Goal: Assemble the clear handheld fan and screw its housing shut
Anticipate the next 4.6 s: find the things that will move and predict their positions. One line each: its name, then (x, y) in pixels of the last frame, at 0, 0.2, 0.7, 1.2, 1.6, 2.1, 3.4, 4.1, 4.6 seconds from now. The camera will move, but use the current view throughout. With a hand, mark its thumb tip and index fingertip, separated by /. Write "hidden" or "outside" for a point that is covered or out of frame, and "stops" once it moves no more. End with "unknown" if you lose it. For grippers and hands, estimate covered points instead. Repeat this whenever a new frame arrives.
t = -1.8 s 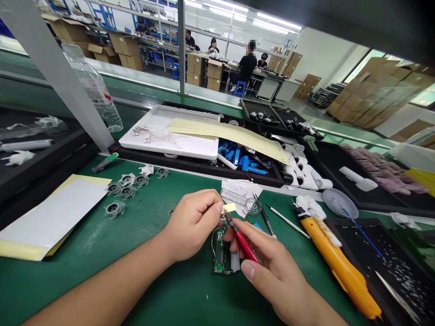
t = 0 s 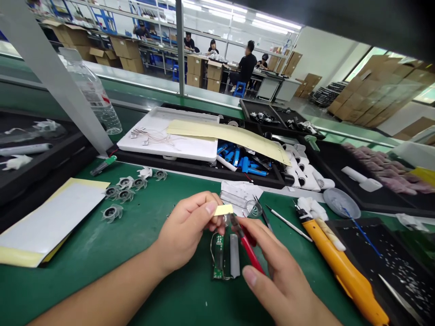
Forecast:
red-handled cutters: (246, 244) (251, 235) (269, 221) (273, 222) (273, 224) (272, 221) (295, 244) stops
yellow tape piece: (220, 210) (219, 213) (239, 248) (243, 259) (242, 260) (242, 219) (219, 194) (204, 180) (224, 190)
yellow tape piece: hidden hidden (250, 248) (256, 261) (256, 262) (252, 243) (239, 227) (228, 240) (222, 247)
left hand: (218, 201)/(215, 226) (217, 206)/(214, 229) (243, 250)/(236, 263) (250, 266)/(238, 275) (244, 264)/(233, 271) (240, 253)/(251, 224) (240, 225)/(227, 197) (220, 196)/(214, 183) (227, 218)/(230, 192)
right hand: (244, 267)/(236, 220) (256, 257)/(246, 219) (254, 241)/(257, 217) (255, 252)/(260, 222) (256, 254)/(259, 223) (260, 240)/(261, 216) (245, 226)/(247, 232) (238, 216)/(240, 223) (228, 239)/(231, 249)

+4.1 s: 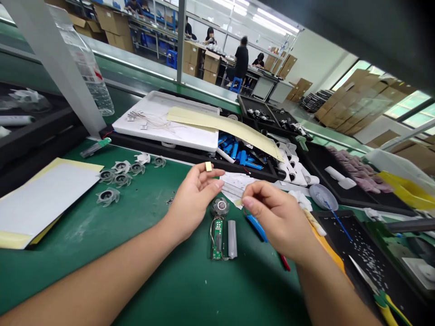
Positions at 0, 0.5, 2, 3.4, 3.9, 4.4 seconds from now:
yellow tape piece: (209, 167) (224, 179) (225, 183) hidden (228, 178) (227, 180)
yellow tape piece: (230, 224) (222, 231) (220, 233) hidden hidden hidden
clear fan body with circuit board: (218, 230) (221, 240) (220, 240) hidden (222, 211) (221, 218)
left hand: (224, 182)/(218, 171) (227, 205)/(229, 182) (227, 206)/(229, 189) unknown
right hand: (242, 200)/(243, 207) (228, 224)/(231, 233) (226, 222)/(225, 229) unknown

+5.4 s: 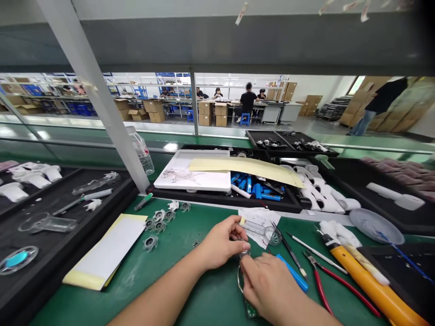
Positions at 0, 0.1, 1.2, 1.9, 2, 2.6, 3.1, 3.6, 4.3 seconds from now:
yellow tape piece: (243, 221) (242, 220) (237, 216) hidden hidden hidden (289, 4) stops
clear fan body with circuit board: (244, 276) (245, 276) (244, 281) (241, 264) (241, 261) (239, 249) (242, 260) (241, 236) (231, 215)
grey cylindrical battery: hidden hidden (256, 280) (256, 280) (256, 280) (256, 280) (256, 280) (253, 271) (262, 254)
left hand: (251, 248)/(246, 224) (252, 248)/(246, 224) (243, 222)/(240, 222) (253, 243)/(264, 239) (251, 240)/(258, 227) (243, 272)/(254, 236) (244, 250)/(242, 219) (250, 227)/(250, 229) (234, 210)/(239, 209)
right hand: (251, 278)/(246, 279) (254, 281)/(251, 285) (296, 233)/(286, 227) (263, 239)/(250, 237) (271, 237)/(259, 238) (276, 6)/(287, 6) (258, 187)/(258, 184) (254, 239)/(251, 231) (254, 261)/(245, 248)

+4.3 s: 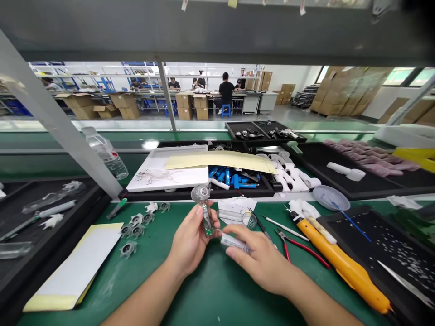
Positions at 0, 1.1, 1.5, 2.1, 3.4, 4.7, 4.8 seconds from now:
clear fan body with circuit board: (205, 212) (230, 238) (228, 226) (224, 222) (224, 220) (234, 223) (234, 224)
grey cylindrical battery: (235, 243) (246, 261) (251, 257) hidden (238, 241) (233, 234) (233, 234)
left hand: (206, 207)/(213, 205) (243, 246)/(241, 234) (232, 232)/(237, 225) (230, 226)/(235, 218) (226, 221)/(231, 218) (236, 246)/(227, 218) (236, 247)/(228, 218)
right hand: (228, 250)/(221, 240) (240, 238)/(226, 228) (243, 238)/(234, 237) (234, 245)/(229, 252) (233, 236)/(234, 235) (234, 225)/(238, 237) (233, 225)/(237, 237)

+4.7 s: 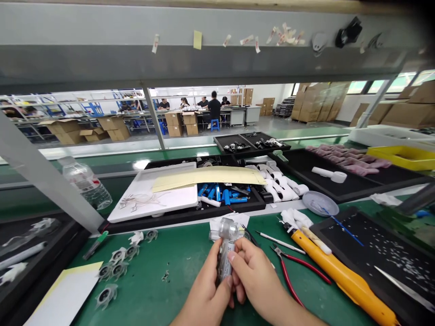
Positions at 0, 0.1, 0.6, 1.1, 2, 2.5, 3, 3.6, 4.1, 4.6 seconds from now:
clear fan body with circuit board: (227, 246) (227, 248) (230, 247) (206, 248) (204, 260) (225, 286) (208, 260) (238, 303) (229, 305) (210, 313)
grey cylindrical battery: (226, 261) (226, 261) (227, 260) (203, 268) (205, 273) hidden hidden hidden hidden hidden
clear fan housing cover: hidden hidden hidden (230, 238) (238, 258) (233, 284) (213, 265) (243, 302) (236, 300) (211, 316)
orange electric screwdriver: (336, 273) (336, 273) (336, 273) (336, 273) (336, 273) (336, 273) (336, 273) (336, 273) (336, 273) (323, 259)
left hand: (230, 274)/(220, 241) (230, 276)/(220, 241) (233, 270)/(227, 243) (213, 244)/(212, 235) (200, 253)/(206, 235) (220, 266)/(230, 255) (193, 243)/(197, 239) outside/(229, 318) outside/(240, 305) outside/(223, 324)
right hand: (226, 250)/(232, 263) (224, 251)/(230, 263) (231, 238)/(230, 237) (246, 232)/(246, 232) (236, 263)/(237, 245) (221, 286)/(224, 257) (217, 283)/(213, 249) (225, 312)/(242, 297) (231, 287)/(232, 284) (326, 261)/(329, 253)

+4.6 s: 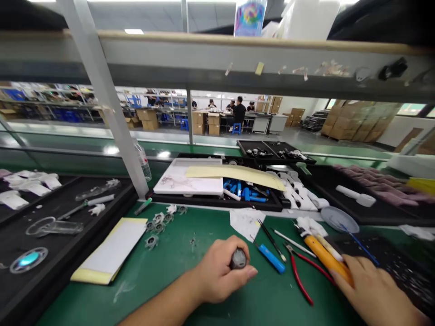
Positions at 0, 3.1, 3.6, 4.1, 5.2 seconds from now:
clear fan body with circuit board: (238, 259) hidden outside (173, 324) outside
clear fan housing cover: (241, 258) hidden (182, 325) (176, 322) outside
orange electric screwdriver: (333, 263) (226, 232) (215, 226) (226, 229) (218, 224)
right hand: (335, 266)/(340, 262) (215, 224)/(223, 220) (207, 228)/(216, 222) (216, 229)/(224, 222) (211, 225)/(218, 219)

